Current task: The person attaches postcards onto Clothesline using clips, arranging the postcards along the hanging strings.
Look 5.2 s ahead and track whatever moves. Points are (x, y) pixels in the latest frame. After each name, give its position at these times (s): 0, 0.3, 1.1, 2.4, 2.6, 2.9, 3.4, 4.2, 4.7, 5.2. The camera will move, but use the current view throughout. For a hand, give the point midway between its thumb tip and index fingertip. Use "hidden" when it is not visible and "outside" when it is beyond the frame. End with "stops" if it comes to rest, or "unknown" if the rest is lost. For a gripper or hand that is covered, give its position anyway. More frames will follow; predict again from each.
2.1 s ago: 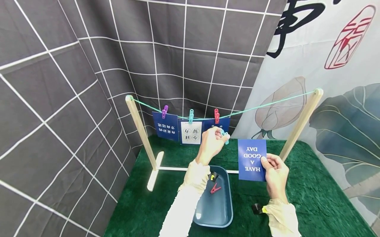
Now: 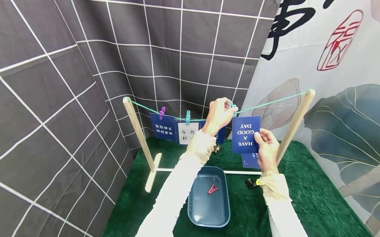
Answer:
light blue clothespin: (233, 109) (235, 108) (241, 106) (243, 111) (242, 110) (242, 113) (243, 115) (243, 118) stops
left hand: (238, 106) (240, 105) (246, 101) (247, 106) (247, 107) (246, 109) (247, 110) (248, 114) (248, 115) (248, 117)

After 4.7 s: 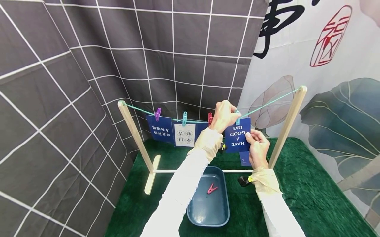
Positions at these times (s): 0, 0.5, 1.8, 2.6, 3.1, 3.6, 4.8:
blue HAVE A GOOD DAY postcard: (238, 135) (237, 136) (236, 135) (236, 134) (238, 131) (239, 130) (237, 127)
left hand: (242, 113) (242, 115) (240, 117) (242, 115) (238, 116) (235, 114) (217, 191)
right hand: (250, 132) (250, 133) (249, 132) (250, 132) (251, 134) (252, 138) (227, 186)

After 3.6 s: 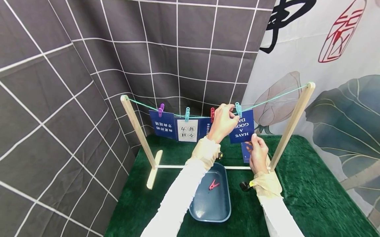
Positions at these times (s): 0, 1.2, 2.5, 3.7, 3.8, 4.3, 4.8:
left hand: (240, 111) (218, 187) (217, 182) (211, 185) (211, 185) (217, 188) (216, 191)
right hand: (256, 136) (229, 182) (228, 186) (248, 168) (249, 166) (253, 160) (253, 160)

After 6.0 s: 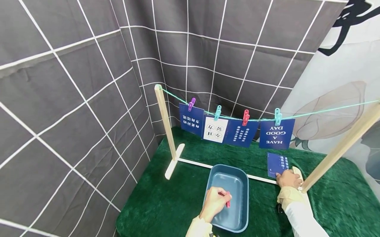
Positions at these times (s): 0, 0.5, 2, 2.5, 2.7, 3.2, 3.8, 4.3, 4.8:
red clothespin: (227, 199) (228, 197) (229, 181) (233, 178) (236, 179) (240, 177) (246, 175) (249, 168) (253, 161)
blue postcard with Chinese text and crescent moon: (278, 165) (279, 164) (267, 175) (266, 184) (267, 186) (274, 185) (285, 181) (291, 174) (304, 167)
left hand: (234, 199) (231, 192) (234, 179) (238, 176) (240, 177) (245, 175) (252, 172) (256, 166) (261, 159)
right hand: (290, 176) (292, 174) (278, 189) (278, 199) (279, 201) (287, 202) (296, 197) (304, 191) (316, 183)

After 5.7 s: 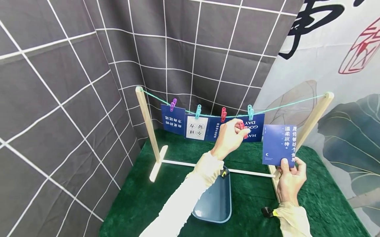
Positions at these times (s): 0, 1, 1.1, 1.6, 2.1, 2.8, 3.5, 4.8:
red clothespin: (243, 130) (254, 113) (255, 112) (262, 107) (268, 104) (275, 103) (277, 100) (282, 111)
blue postcard with Chinese text and crescent moon: (279, 145) (281, 137) (282, 137) (284, 135) (284, 134) (284, 132) (283, 131) (280, 132)
left hand: (249, 127) (262, 111) (263, 110) (270, 105) (275, 101) (284, 100) (285, 95) (289, 107)
right hand: (291, 159) (295, 149) (295, 149) (296, 146) (298, 145) (298, 144) (296, 142) (293, 142)

